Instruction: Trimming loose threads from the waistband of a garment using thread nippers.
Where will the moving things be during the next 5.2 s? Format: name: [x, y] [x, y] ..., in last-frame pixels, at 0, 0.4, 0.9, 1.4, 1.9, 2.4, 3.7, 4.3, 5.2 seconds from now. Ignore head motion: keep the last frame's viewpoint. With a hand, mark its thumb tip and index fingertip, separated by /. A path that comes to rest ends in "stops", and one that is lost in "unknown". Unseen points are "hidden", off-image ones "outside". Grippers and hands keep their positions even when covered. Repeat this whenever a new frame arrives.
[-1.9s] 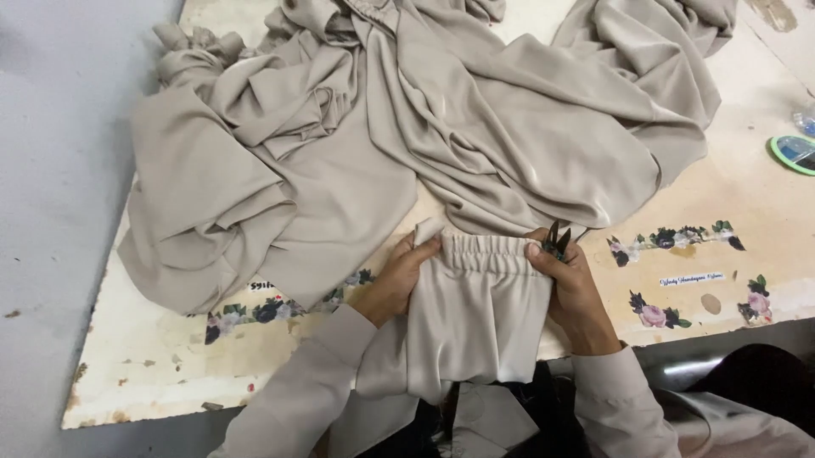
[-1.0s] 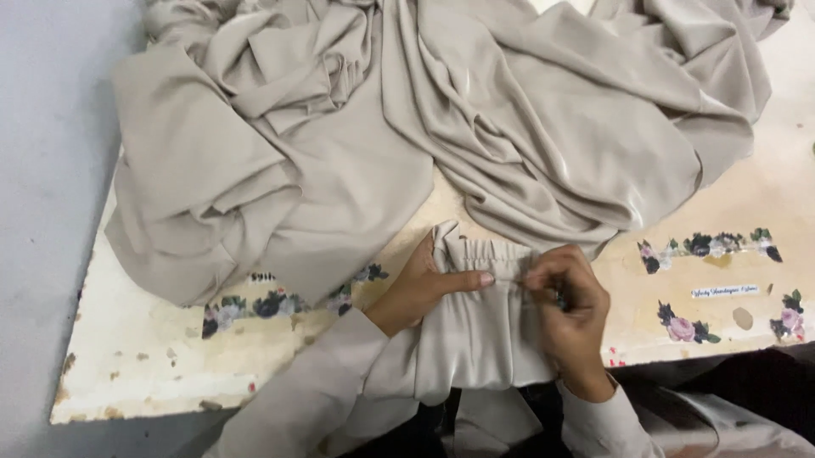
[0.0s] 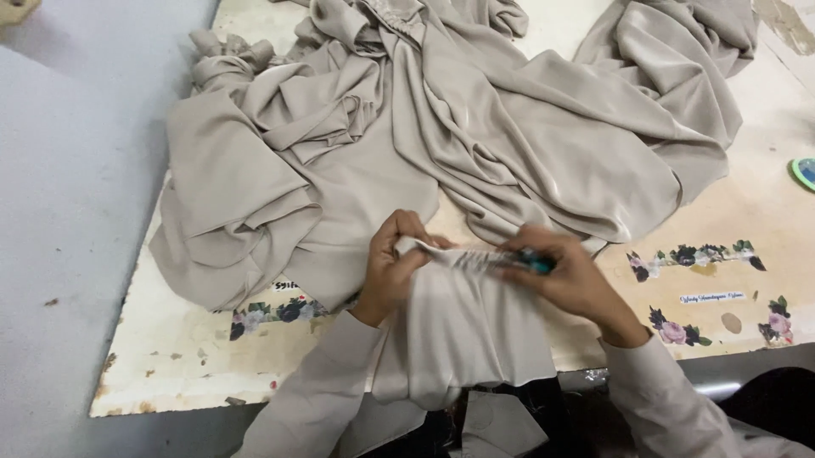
beige garment with elastic waistband: [469, 318] [519, 284] [479, 312] [484, 312] [478, 315] [477, 317] [417, 337] [437, 346] [464, 334]
teal and black thread nippers: [532, 262] [578, 197] [515, 318] [534, 287] [530, 287] [526, 287] [489, 280] [480, 247] [542, 270]
left hand: [435, 251]/[415, 247] [518, 390]/[526, 380] [485, 279]/[464, 235] [488, 278]/[475, 244] [489, 286]/[476, 248] [492, 286]/[476, 243] [380, 263]/[394, 259] [438, 240]/[429, 248] [442, 227]/[462, 247]
right hand: [500, 278]/[499, 251] [569, 164]/[571, 178] [520, 286]/[520, 300] [522, 293]/[530, 275] [519, 288]/[524, 277] [514, 285]/[517, 275] [458, 302]/[452, 301] [445, 251]/[448, 244] [506, 274]/[503, 268]

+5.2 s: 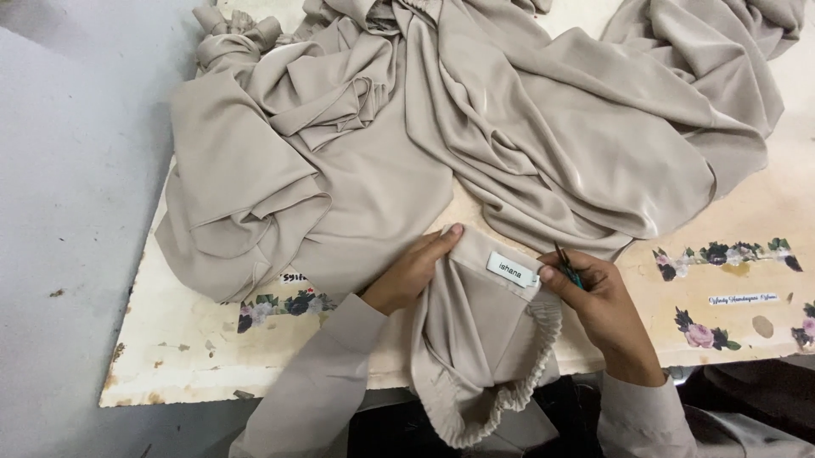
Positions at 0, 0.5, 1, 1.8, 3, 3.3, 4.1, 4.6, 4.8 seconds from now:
teal and black thread nippers: [568, 268] [541, 290] [535, 291] [511, 286] [509, 293] [523, 299] [510, 292] [520, 306] [557, 340]
left hand: [461, 220]/[481, 241] [485, 255]/[470, 257] [484, 249]/[476, 256] [486, 248]/[481, 254] [479, 242]/[473, 255] [478, 238]/[471, 251] [475, 239]/[470, 238] [473, 242]/[465, 249] [473, 244]/[466, 249]
right hand: [528, 271]/[525, 265] [520, 274]/[513, 263] [512, 276]/[509, 276] [499, 282]/[505, 274] [507, 292]/[515, 285] [509, 297]/[525, 285] [504, 293]/[519, 285] [504, 302]/[522, 288] [536, 344]/[540, 319]

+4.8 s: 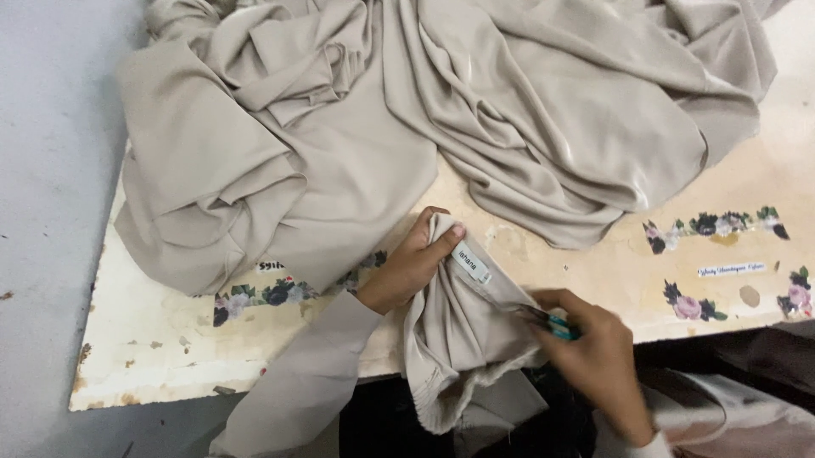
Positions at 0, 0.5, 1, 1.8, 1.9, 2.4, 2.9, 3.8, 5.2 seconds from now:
beige garment with elastic waistband: [463, 324] [505, 328] [475, 340] [470, 337] [470, 338] [471, 337] [522, 326] [501, 332] [547, 341]
teal and black thread nippers: [548, 321] [573, 278] [512, 293] [512, 288] [510, 288] [523, 286] [587, 265] [542, 275] [681, 260]
left hand: [459, 226]/[452, 230] [494, 258]/[474, 276] [496, 255]/[471, 273] [492, 242]/[465, 263] [493, 243]/[471, 265] [489, 240]/[483, 255] [508, 270]/[488, 267] [495, 271]/[461, 260] [483, 303]/[490, 287]
right hand: [526, 326]/[531, 300] [541, 271]/[542, 253] [516, 299]/[499, 273] [497, 294]/[503, 273] [494, 294]/[498, 274] [489, 299]/[524, 265] [548, 269]/[542, 266] [527, 278]/[527, 267] [637, 255]/[613, 251]

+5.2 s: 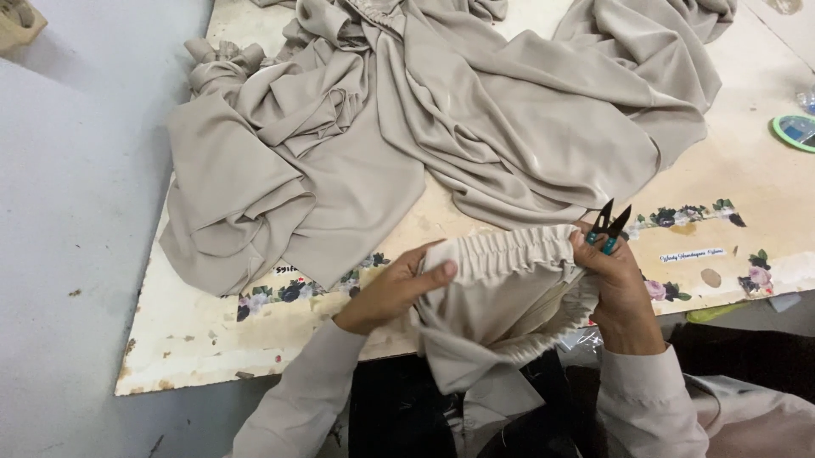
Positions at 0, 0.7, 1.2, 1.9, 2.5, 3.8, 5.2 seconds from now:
beige garment with elastic waistband: [503, 303] [508, 335] [507, 336] [503, 338] [499, 332] [479, 327] [480, 315]
teal and black thread nippers: [605, 229] [570, 289] [538, 293] [526, 298] [545, 303] [550, 310] [638, 322]
left hand: [444, 269]/[454, 261] [514, 314]/[503, 281] [519, 316]/[508, 279] [515, 314]/[503, 285] [487, 294]/[485, 282] [450, 285]/[455, 271] [436, 281]/[452, 272]
right hand: [571, 228]/[555, 228] [555, 297]/[556, 280] [551, 284]/[540, 281] [560, 289]/[530, 284] [535, 305]/[533, 290] [504, 316]/[503, 294] [627, 316]/[611, 286]

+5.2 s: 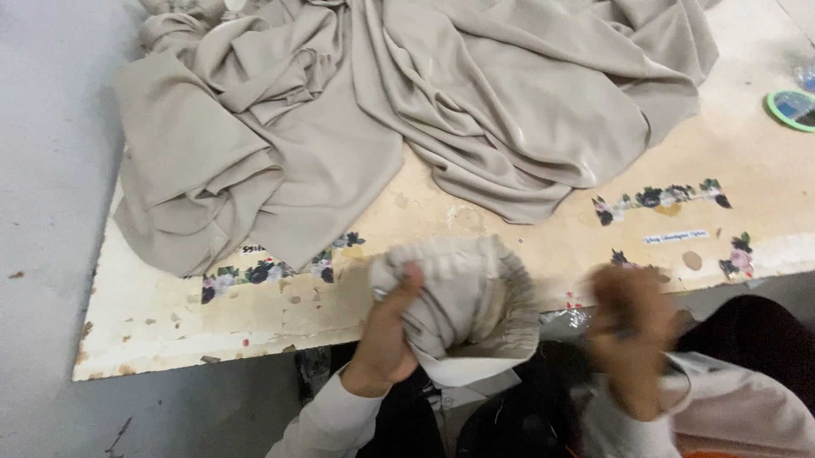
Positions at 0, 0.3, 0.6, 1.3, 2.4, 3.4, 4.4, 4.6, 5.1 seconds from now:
beige garment with elastic waistband: [461, 308] [456, 306] [468, 319] [429, 313] [451, 313] [421, 297] [463, 307] stops
teal and black thread nippers: [624, 318] [628, 327] [550, 352] [670, 316] [521, 343] [615, 262] [540, 275] [511, 296] [496, 297]
left hand: [415, 272]/[433, 261] [417, 271]/[442, 258] [447, 290]/[475, 282] [378, 258]/[415, 264] [440, 264]/[457, 258] [387, 242]/[386, 220] [456, 269]/[469, 262] [458, 271]/[467, 262] [464, 272]/[473, 266]
right hand: [613, 311]/[599, 280] [580, 282]/[589, 279] [520, 305]/[502, 303] [651, 266]/[634, 281] [457, 313]/[478, 285] [585, 236]/[583, 230] [513, 282]/[524, 260] [506, 302]/[514, 287] [505, 292]/[507, 290]

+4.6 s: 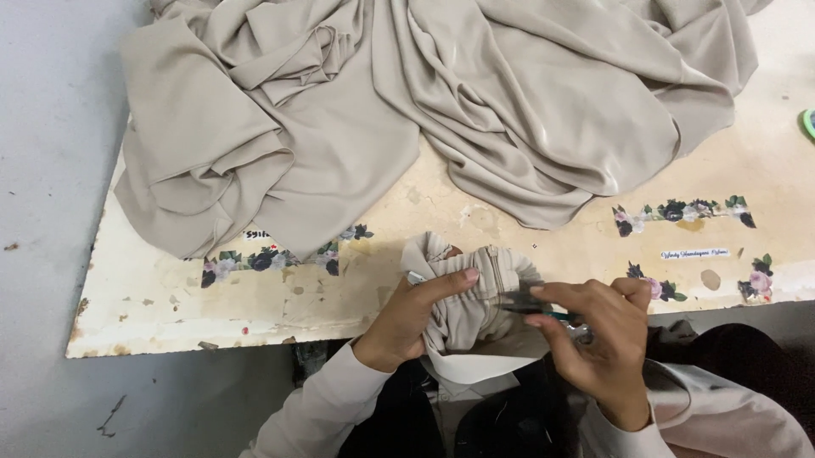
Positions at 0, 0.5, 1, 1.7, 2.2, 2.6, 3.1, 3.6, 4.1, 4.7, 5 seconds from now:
beige garment with elastic waistband: [474, 316] [475, 317] [478, 320] [482, 323] [486, 330] [482, 330] [478, 328] [480, 321] [470, 349] [477, 357] [480, 360]
teal and black thread nippers: [532, 305] [517, 306] [533, 307] [557, 294] [547, 294] [532, 296] [552, 299] [552, 346] [533, 335] [532, 319] [524, 322]
left hand: [475, 274]/[486, 265] [482, 277]/[492, 270] [481, 284]/[448, 271] [483, 287]/[472, 279] [485, 291]/[460, 282] [491, 296]/[456, 280] [475, 290]/[454, 279] [460, 355]/[452, 321] [454, 353]/[458, 348] [470, 359]/[456, 355] [476, 353]/[462, 360]
right hand: [526, 311]/[536, 296] [526, 302]/[530, 300] [531, 304]/[531, 301] [540, 301]/[549, 282] [535, 294]/[536, 283] [528, 296]/[536, 285] [534, 308]/[543, 286] [570, 308]/[527, 295] [523, 349]/[524, 323] [514, 333]/[514, 297] [504, 335]/[520, 309]

